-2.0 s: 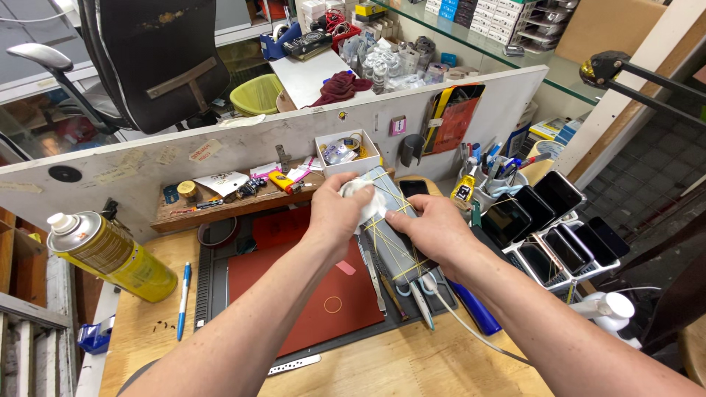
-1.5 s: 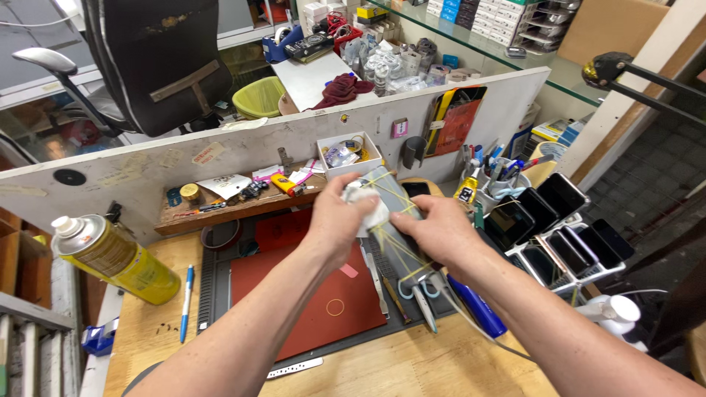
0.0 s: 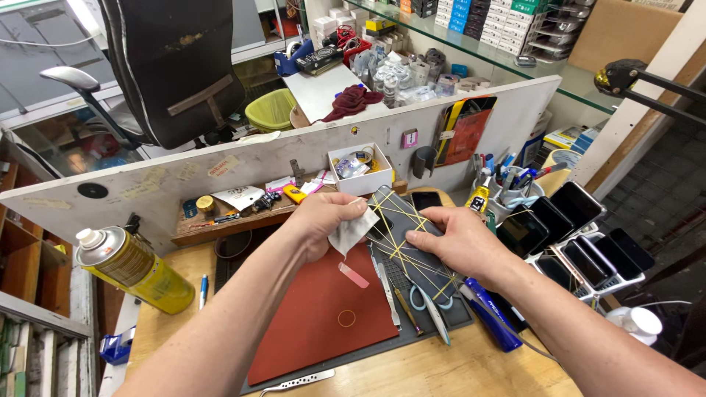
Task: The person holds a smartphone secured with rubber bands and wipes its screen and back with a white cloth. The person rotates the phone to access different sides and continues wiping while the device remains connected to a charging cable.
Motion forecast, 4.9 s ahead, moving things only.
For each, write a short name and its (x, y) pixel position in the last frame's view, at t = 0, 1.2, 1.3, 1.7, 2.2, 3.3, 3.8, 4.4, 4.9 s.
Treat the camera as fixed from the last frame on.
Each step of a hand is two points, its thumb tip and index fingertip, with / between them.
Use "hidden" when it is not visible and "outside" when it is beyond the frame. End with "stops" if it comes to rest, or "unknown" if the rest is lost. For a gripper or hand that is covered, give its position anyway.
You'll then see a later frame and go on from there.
smartphone wrapped in rubber bands: (410, 245) (403, 248) (404, 248) (401, 240) (402, 229) (380, 305) (381, 284) (421, 261) (417, 253)
small white cloth: (352, 230) (373, 205) (368, 198) (358, 204) (344, 189) hidden (371, 216) (403, 202) (403, 191)
white charging cable: (513, 333) (512, 336) (511, 330) (503, 335) (493, 342) (468, 385) (468, 385) (498, 390) (492, 382)
left hand: (363, 203)/(369, 207) (377, 187)/(380, 180) (368, 179)/(371, 176) (355, 176)/(360, 178) (365, 187)/(396, 195) (347, 273)/(371, 271) (353, 246)/(378, 248) (398, 215)/(419, 220) (395, 211)/(416, 217)
right hand: (408, 237)/(404, 234) (397, 234)/(396, 226) (394, 235)/(391, 226) (398, 236)/(403, 221) (403, 214)/(397, 209) (351, 255)/(343, 264) (380, 207)/(372, 204) (407, 192)/(404, 192) (406, 179)/(404, 191)

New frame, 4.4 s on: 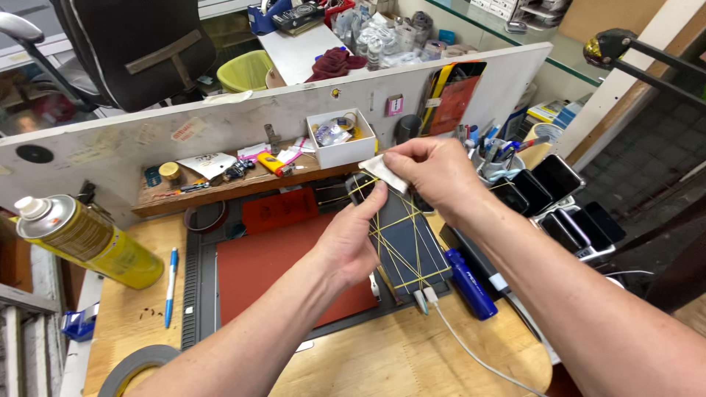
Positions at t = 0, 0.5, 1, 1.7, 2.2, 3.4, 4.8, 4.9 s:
smartphone wrapped in rubber bands: (402, 232) (397, 223) (390, 224) (396, 227) (394, 221) (374, 195) (414, 213) (412, 215)
small white cloth: (384, 171) (385, 159) (388, 169) (402, 164) (394, 172) (382, 182) hidden hidden
white charging cable: (472, 355) (467, 348) (475, 354) (466, 357) (471, 351) hidden (492, 301) (494, 305)
left hand: (379, 184)/(400, 190) (376, 180)/(398, 186) (375, 175)/(395, 184) (379, 178)/(396, 187) (373, 173)/(394, 180) (360, 162)/(375, 164) (372, 160)/(378, 157) (378, 157)/(384, 159)
right hand: (389, 160)/(385, 161) (388, 146)/(386, 159) (391, 160)/(383, 159) (398, 145)/(395, 166) (394, 155)/(391, 169) (364, 214)/(385, 172) (427, 181)/(388, 202) (423, 181)/(385, 204)

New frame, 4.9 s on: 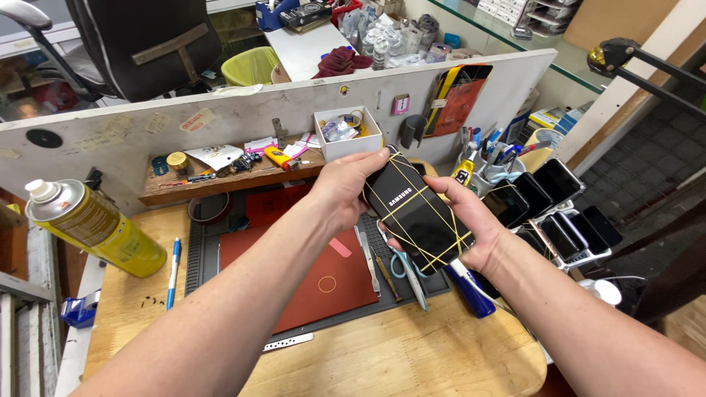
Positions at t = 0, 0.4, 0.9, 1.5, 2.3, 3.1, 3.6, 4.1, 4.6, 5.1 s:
smartphone wrapped in rubber bands: (415, 211) (412, 216) (404, 214) (402, 210) (396, 204) (389, 197) (390, 202) (393, 204) (385, 207) (381, 209)
small white cloth: hidden hidden hidden (410, 178) (398, 185) (389, 191) (370, 186) (420, 137) (412, 190) (445, 245)
white charging cable: (493, 300) (498, 294) (501, 287) (501, 261) hidden hidden (519, 264) (497, 249) (495, 289) (497, 305)
left hand: (384, 152)/(389, 155) (378, 159)/(382, 162) (369, 158)/(374, 162) (358, 157)/(366, 160) (351, 157)/(364, 160) (344, 153)/(354, 154) (348, 159)/(358, 160) (345, 157)/(355, 158) (352, 148)/(360, 150) (353, 148)/(360, 150)
right hand: (427, 177)/(389, 198) (421, 181)/(394, 207) (420, 184)/(401, 199) (420, 183)/(411, 178) (404, 192)/(405, 190) (396, 202)/(399, 195) (381, 196)/(384, 190) (425, 148)/(429, 146) (407, 190)/(415, 213) (401, 210)/(401, 230)

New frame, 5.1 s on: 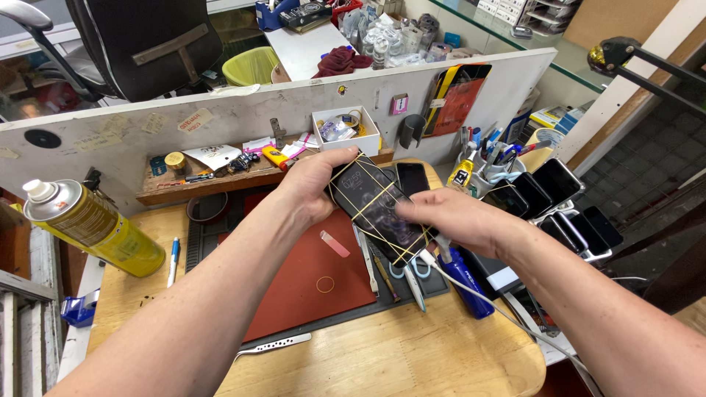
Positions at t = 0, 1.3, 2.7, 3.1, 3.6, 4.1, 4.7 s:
small white cloth: (443, 245) hidden hidden (437, 262) hidden hidden hidden
white charging cable: (496, 305) (495, 305) (478, 290) (483, 321) (479, 323) stops
left hand: (352, 147)/(359, 150) (353, 151)/(357, 160) (332, 137)/(364, 155) (335, 178)/(385, 181) (335, 167)/(394, 171) (332, 160)/(385, 165) (328, 159)/(384, 168)
right hand: (400, 210)/(400, 229) (405, 188)/(385, 215) (390, 202)/(386, 213) (395, 225)/(396, 236) (407, 187)/(404, 227) (406, 190)/(402, 175) (400, 223)/(375, 216)

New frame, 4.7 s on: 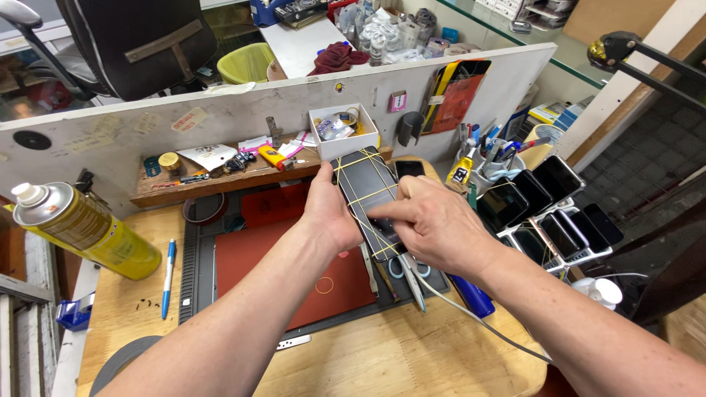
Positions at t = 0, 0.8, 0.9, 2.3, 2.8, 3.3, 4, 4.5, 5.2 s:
smartphone wrapped in rubber bands: (375, 204) (379, 205) (379, 205) (382, 193) (392, 195) (406, 198) (385, 191) stops
small white cloth: hidden hidden hidden (415, 217) (420, 179) (407, 159) (414, 176) (412, 176) (407, 185)
white charging cable: (477, 319) (479, 321) (480, 320) hidden (486, 303) (486, 308) (486, 285) (484, 269) (473, 259)
left hand: (326, 158)/(383, 166) (328, 161)/(381, 166) (326, 161)/(380, 166) (386, 176)/(390, 179) (391, 186)/(395, 172) (421, 217)/(403, 170) (369, 170)/(379, 175) (374, 166)/(385, 173) (366, 165)/(381, 177)
right hand: (399, 223)/(374, 216) (413, 178)/(405, 180) (410, 174)/(397, 181) (394, 225)/(404, 207) (422, 166)/(422, 155) (398, 137)/(398, 134) (419, 165)/(418, 158) (414, 180)/(411, 169) (412, 178)/(410, 173)

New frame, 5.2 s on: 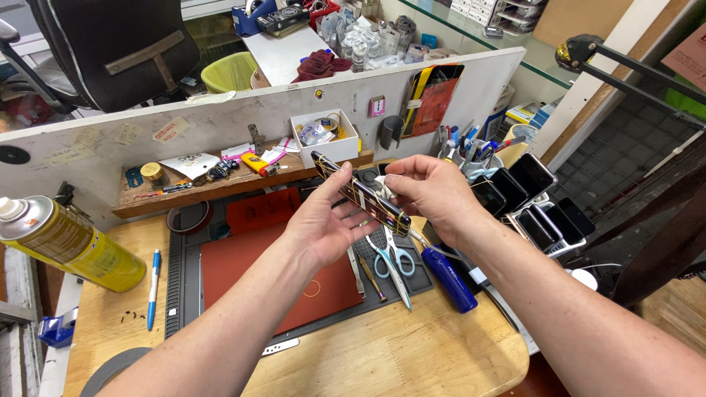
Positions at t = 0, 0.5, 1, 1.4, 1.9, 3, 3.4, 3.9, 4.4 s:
smartphone wrapped in rubber bands: (361, 194) (357, 198) (353, 192) (365, 204) (380, 213) (386, 200) (376, 204) (372, 202) (371, 214)
small white cloth: (385, 186) (376, 191) (384, 188) (387, 167) (374, 142) hidden hidden hidden hidden
white charging cable: (450, 255) (424, 238) (460, 275) (456, 328) (449, 338) (473, 303) (471, 306) stops
left hand: (344, 168)/(360, 179) (340, 168)/(360, 192) (335, 165)/(352, 175) (364, 181)/(379, 180) (387, 197)/(391, 189) (346, 162)/(346, 146) (337, 164)/(337, 153) (334, 171)/(333, 158) (337, 171)/(335, 168)
right hand: (388, 179)/(387, 174) (380, 189)/(377, 186) (390, 179)/(387, 178) (396, 158)/(394, 156) (386, 134)/(380, 139) (409, 185)/(389, 194) (392, 223)/(376, 218) (371, 241)/(379, 223) (378, 218)/(372, 223)

